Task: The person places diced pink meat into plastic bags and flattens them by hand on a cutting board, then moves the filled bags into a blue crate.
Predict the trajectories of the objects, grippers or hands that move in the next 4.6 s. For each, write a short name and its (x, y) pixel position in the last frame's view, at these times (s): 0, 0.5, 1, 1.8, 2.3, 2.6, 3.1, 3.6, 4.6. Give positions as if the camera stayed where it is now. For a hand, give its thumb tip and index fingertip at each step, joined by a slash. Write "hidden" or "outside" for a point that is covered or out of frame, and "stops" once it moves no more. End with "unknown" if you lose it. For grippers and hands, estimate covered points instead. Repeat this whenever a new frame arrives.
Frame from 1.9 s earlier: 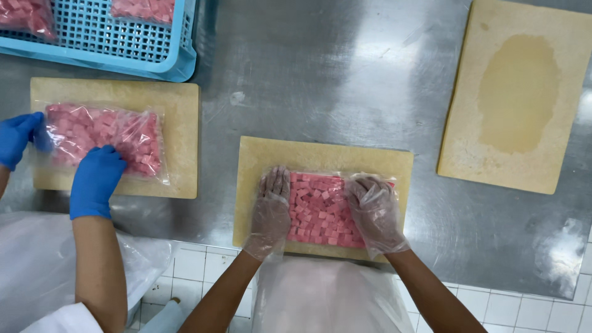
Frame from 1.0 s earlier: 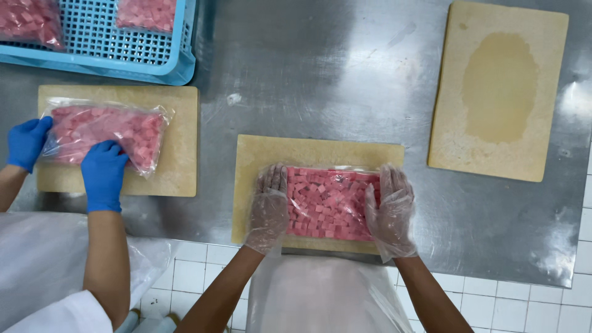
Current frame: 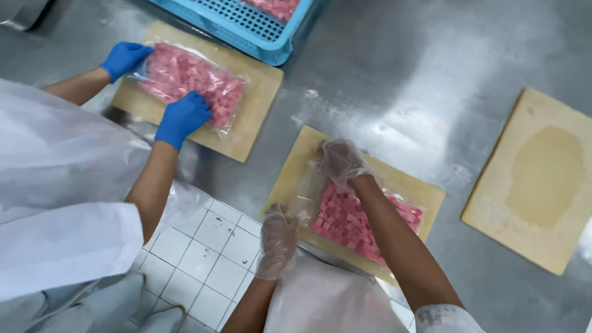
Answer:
clear plastic bag of diced pink meat: (359, 222) (360, 223) (368, 219) (360, 217) (367, 202) (360, 204) (360, 205) (337, 169) outside
left hand: (301, 219)/(286, 211) (307, 229)/(308, 238) (333, 212)/(324, 225) (331, 193)/(318, 181) (206, 105)/(212, 104) (221, 95)/(226, 92) (225, 99)/(230, 94) (322, 120)/(341, 109) outside
right hand: (311, 161)/(323, 153) (322, 164)/(338, 169) (344, 178)/(352, 169) (416, 230)/(410, 237) (412, 207)/(414, 215) (398, 202)/(407, 210) unknown

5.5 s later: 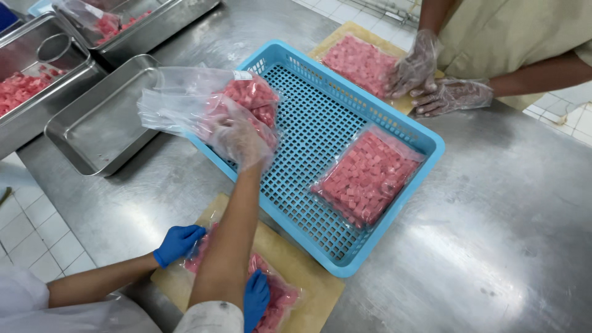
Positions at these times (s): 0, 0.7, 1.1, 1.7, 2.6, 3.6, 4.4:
clear plastic bag of diced pink meat: (247, 96) (230, 76) (478, 331) outside outside outside outside
left hand: (233, 103)/(241, 115) (238, 33)/(237, 16) (481, 323)/(472, 310) outside outside (262, 272)/(259, 270) outside
right hand: (277, 307)/(290, 295) (288, 290)/(297, 283) outside outside outside outside outside

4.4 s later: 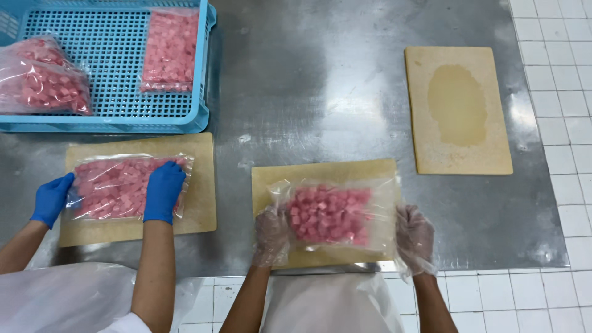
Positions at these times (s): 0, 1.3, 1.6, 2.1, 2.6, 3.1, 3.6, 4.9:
clear plastic bag of diced pink meat: (333, 216) (336, 217) (339, 225) (342, 209) (335, 209) stops
left hand: (285, 207)/(280, 213) (292, 210)/(277, 213) (293, 214)/(285, 222) (288, 220)/(290, 209) (288, 206)/(278, 211) (284, 201)/(273, 211) stops
right hand: (394, 215)/(393, 221) (326, 211)/(345, 179) (323, 229)/(341, 194) (279, 239)/(299, 199) (275, 230)/(297, 193) (272, 256)/(289, 209) (292, 238)/(286, 213) (289, 258)/(297, 213)

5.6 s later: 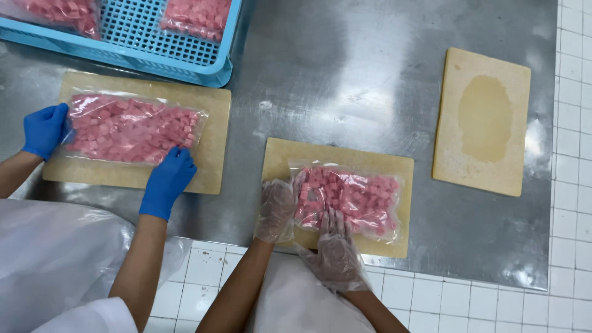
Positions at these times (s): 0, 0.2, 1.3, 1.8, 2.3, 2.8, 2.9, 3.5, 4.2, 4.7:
left hand: (291, 184)/(286, 191) (294, 179)/(284, 191) (304, 175)/(289, 185) (293, 181)/(282, 189) (297, 178)/(286, 187) (301, 179)/(285, 191) (300, 177)/(283, 190) (292, 182)/(289, 185) (303, 185)/(286, 185) (295, 182)/(282, 189)
right hand: (295, 244)/(326, 208) (304, 230)/(342, 199) (305, 245)/(333, 209) (310, 248)/(337, 207) (313, 217)/(345, 180) (310, 207)/(345, 169) (309, 205)/(339, 168) (292, 214)/(316, 178) (293, 228)/(304, 193) (292, 236)/(307, 185)

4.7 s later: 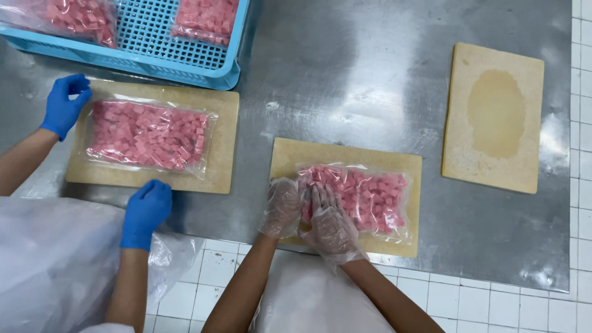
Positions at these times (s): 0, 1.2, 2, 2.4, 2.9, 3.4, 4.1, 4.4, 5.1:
left hand: (304, 185)/(291, 193) (308, 182)/(297, 193) (307, 182)/(295, 193) (308, 181)/(293, 193) (306, 181)/(294, 191) (311, 181)/(304, 181) (312, 181)/(305, 184) (306, 181)/(301, 185) (310, 178)/(293, 188)
right hand: (301, 238)/(316, 188) (303, 240)/(321, 193) (298, 231)/(325, 186) (323, 214)/(340, 175) (321, 217)/(352, 179) (329, 204)/(369, 187) (338, 209)/(370, 187) (336, 203)/(369, 185) (315, 213)/(349, 183)

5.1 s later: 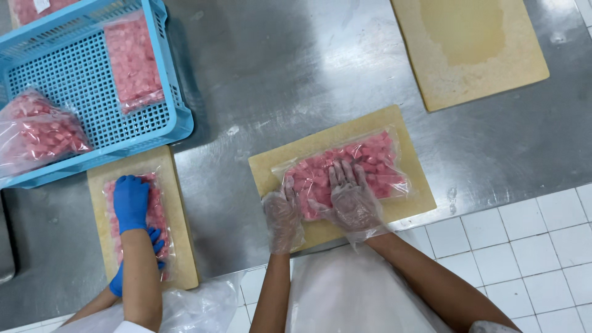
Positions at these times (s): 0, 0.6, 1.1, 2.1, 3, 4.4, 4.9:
left hand: (296, 178)/(287, 193) (289, 174)/(293, 188) (283, 172)/(282, 172) stops
right hand: (312, 209)/(331, 165) (295, 201)/(304, 163) (293, 201)/(286, 170) (297, 176)/(300, 150) (314, 175)/(336, 142) (318, 184)/(340, 151) (330, 173)/(358, 141)

